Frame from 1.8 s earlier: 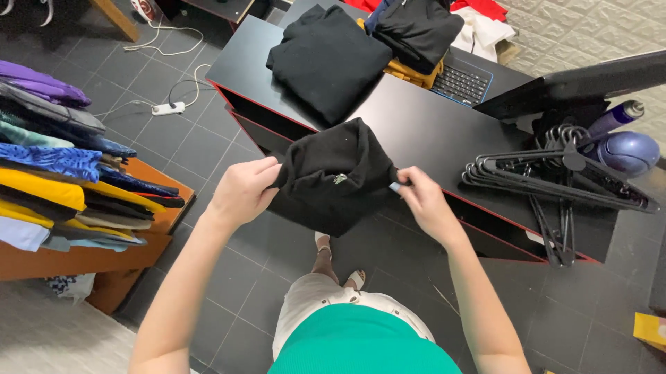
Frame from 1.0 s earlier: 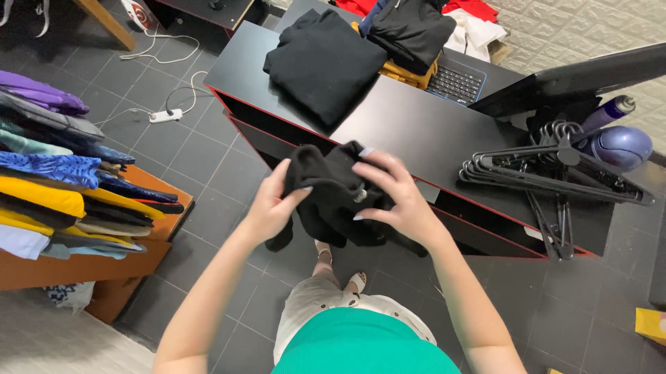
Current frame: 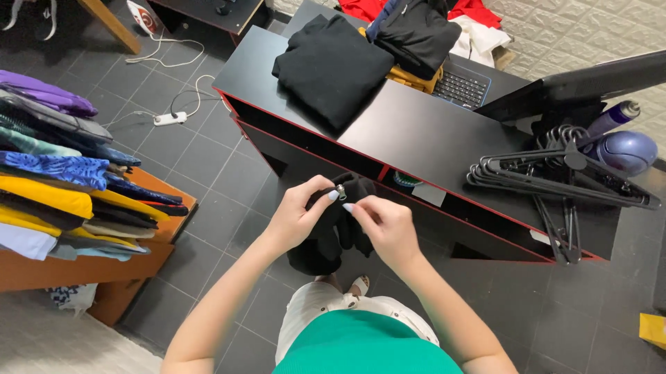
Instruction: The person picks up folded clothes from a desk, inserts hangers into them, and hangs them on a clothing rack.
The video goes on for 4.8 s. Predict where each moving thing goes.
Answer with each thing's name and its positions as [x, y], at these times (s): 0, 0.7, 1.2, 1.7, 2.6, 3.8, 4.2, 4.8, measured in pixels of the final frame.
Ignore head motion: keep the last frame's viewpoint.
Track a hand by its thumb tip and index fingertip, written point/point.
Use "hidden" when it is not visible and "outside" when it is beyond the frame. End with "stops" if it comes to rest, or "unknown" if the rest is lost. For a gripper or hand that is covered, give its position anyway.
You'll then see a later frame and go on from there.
black half-zip top: [328, 234] [329, 229] [321, 205] [336, 226] [368, 219] hidden [372, 167] [404, 187]
black plastic hanger: [570, 172] [570, 172] [570, 172] [570, 172] [570, 172] [581, 176] [489, 210] [418, 212]
left hand: [336, 189]/[339, 195] [331, 184]/[337, 190] [315, 171]/[321, 175] [342, 200]/[347, 201] [325, 210]/[332, 202] unknown
right hand: [351, 204]/[353, 211] [342, 206]/[341, 221] [348, 228]/[348, 236] [350, 196]/[341, 181] [434, 214]/[427, 210] [610, 173]/[603, 162] [533, 231]/[544, 242] [433, 219]/[429, 215]

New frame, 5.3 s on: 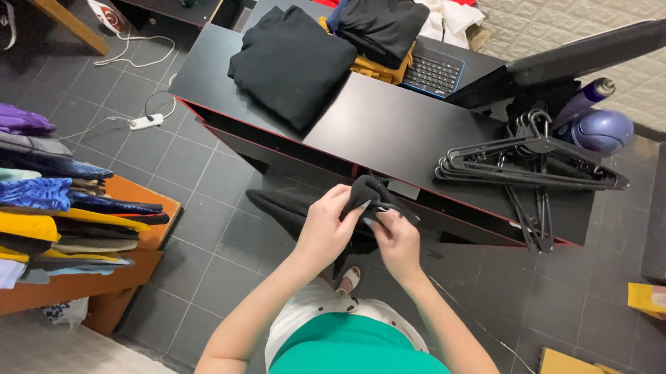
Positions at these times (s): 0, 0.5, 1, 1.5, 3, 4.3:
black half-zip top: [349, 213] [344, 229] [336, 232] [340, 238] [348, 233] [320, 243]
black plastic hanger: [380, 209] [398, 228] [389, 223] [388, 210] [360, 230] [359, 232]
left hand: [361, 210]/[366, 206] [314, 211]/[329, 195] [313, 212]/[318, 207] [332, 213]/[333, 212] [273, 240]/[283, 233] [254, 230]/[258, 224]
right hand: [375, 223]/[375, 217] [405, 232]/[402, 237] [398, 223]/[396, 231] [380, 219]/[384, 213] [438, 212]/[449, 204] [372, 215]/[354, 208]

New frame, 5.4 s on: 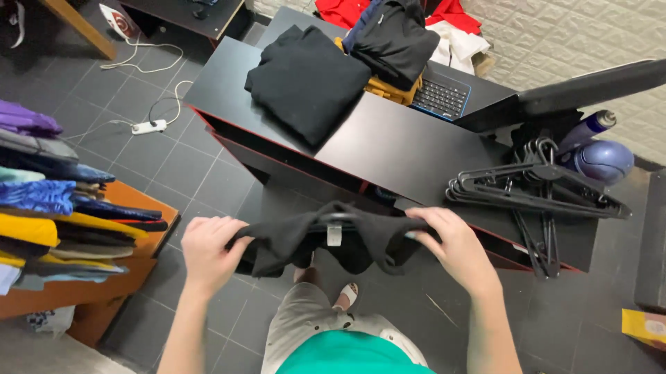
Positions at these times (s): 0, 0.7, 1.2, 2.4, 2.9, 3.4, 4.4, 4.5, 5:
black half-zip top: [328, 241] [320, 92] [319, 104] [321, 84] [315, 86] [311, 84] [324, 129] [331, 158] [369, 341]
black plastic hanger: [335, 220] [339, 25] [336, 46] [334, 23] [334, 23] [331, 29] [331, 135] [334, 171] outside
left hand: [254, 232]/[248, 231] [278, 12]/[270, 6] [298, 33]/[295, 29] [319, 115]/[329, 101] [320, 120]/[329, 107] [316, 111]/[325, 97] [290, 105]/[308, 97] [299, 127]/[313, 126] [359, 288]/[364, 299]
right hand: [412, 233]/[407, 217] [407, 50]/[410, 50] [381, 71]/[390, 72] [330, 93]/[328, 92] [339, 38]/[339, 35] [336, 46]/[337, 53] [341, 162]/[335, 158] [339, 196]/[336, 191] outside

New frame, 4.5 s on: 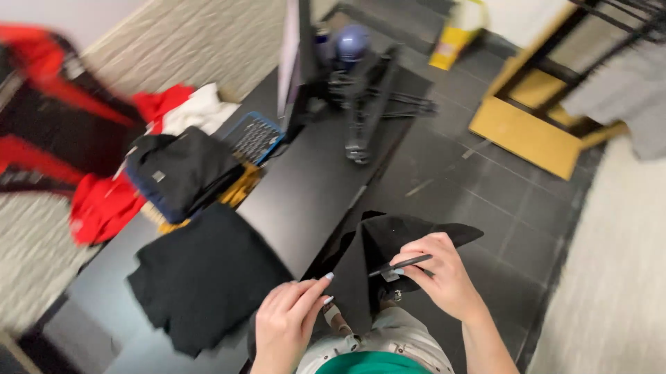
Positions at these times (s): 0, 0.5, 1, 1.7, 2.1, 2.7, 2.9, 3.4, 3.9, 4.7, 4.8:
black half-zip top: [362, 265] [464, 270] [536, 250] [630, 177] [662, 129] outside outside outside outside outside outside
black plastic hanger: [395, 266] [553, 262] [623, 238] outside outside outside outside outside outside outside outside
left hand: [322, 294]/[326, 279] [477, 262]/[487, 259] [555, 226]/[547, 221] outside outside outside outside outside outside outside outside
right hand: [402, 264]/[392, 267] [558, 263]/[551, 267] [645, 231]/[631, 235] outside outside outside outside outside outside outside outside

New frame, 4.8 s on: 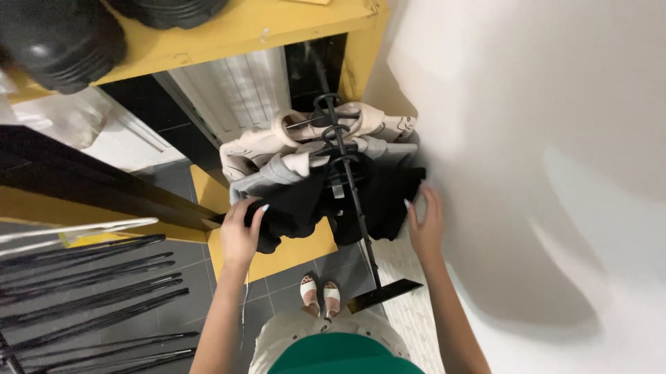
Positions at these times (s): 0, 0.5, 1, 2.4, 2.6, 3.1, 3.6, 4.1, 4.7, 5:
black half-zip top: [338, 203] [344, 191] [344, 191] hidden hidden hidden hidden hidden hidden hidden
black plastic hanger: [339, 175] [348, 151] hidden hidden hidden hidden hidden hidden hidden hidden
left hand: [263, 207]/[256, 198] [269, 340]/[269, 335] outside outside outside outside outside outside unknown
right hand: [410, 202]/[421, 187] [353, 267]/[348, 265] [264, 369]/[261, 373] outside outside outside outside outside outside unknown

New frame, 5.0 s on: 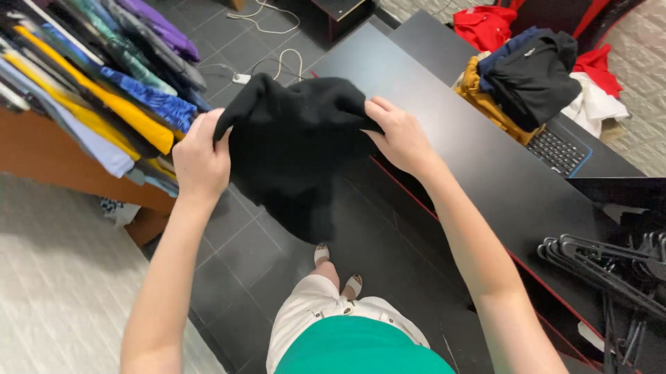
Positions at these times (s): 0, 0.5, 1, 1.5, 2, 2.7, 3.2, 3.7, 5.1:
black sweatshirt: [297, 145] [316, 179] [316, 196] [341, 193] [362, 196] [330, 191] [298, 189] [321, 198] hidden
left hand: [228, 121]/[233, 116] [271, 152]/[272, 157] [319, 146]/[316, 154] [286, 212]/[297, 210] [321, 202]/[329, 195] [321, 177]/[333, 167] [261, 182]/[254, 130] [244, 192]/[258, 168] unknown
right hand: [368, 129]/[365, 120] [350, 106]/[341, 98] [317, 179]/[321, 170] [379, 157]/[372, 147] [390, 161]/[386, 150] [347, 213]/[369, 187] [362, 189]/[357, 180] [393, 183]/[386, 174] outside/[664, 272]

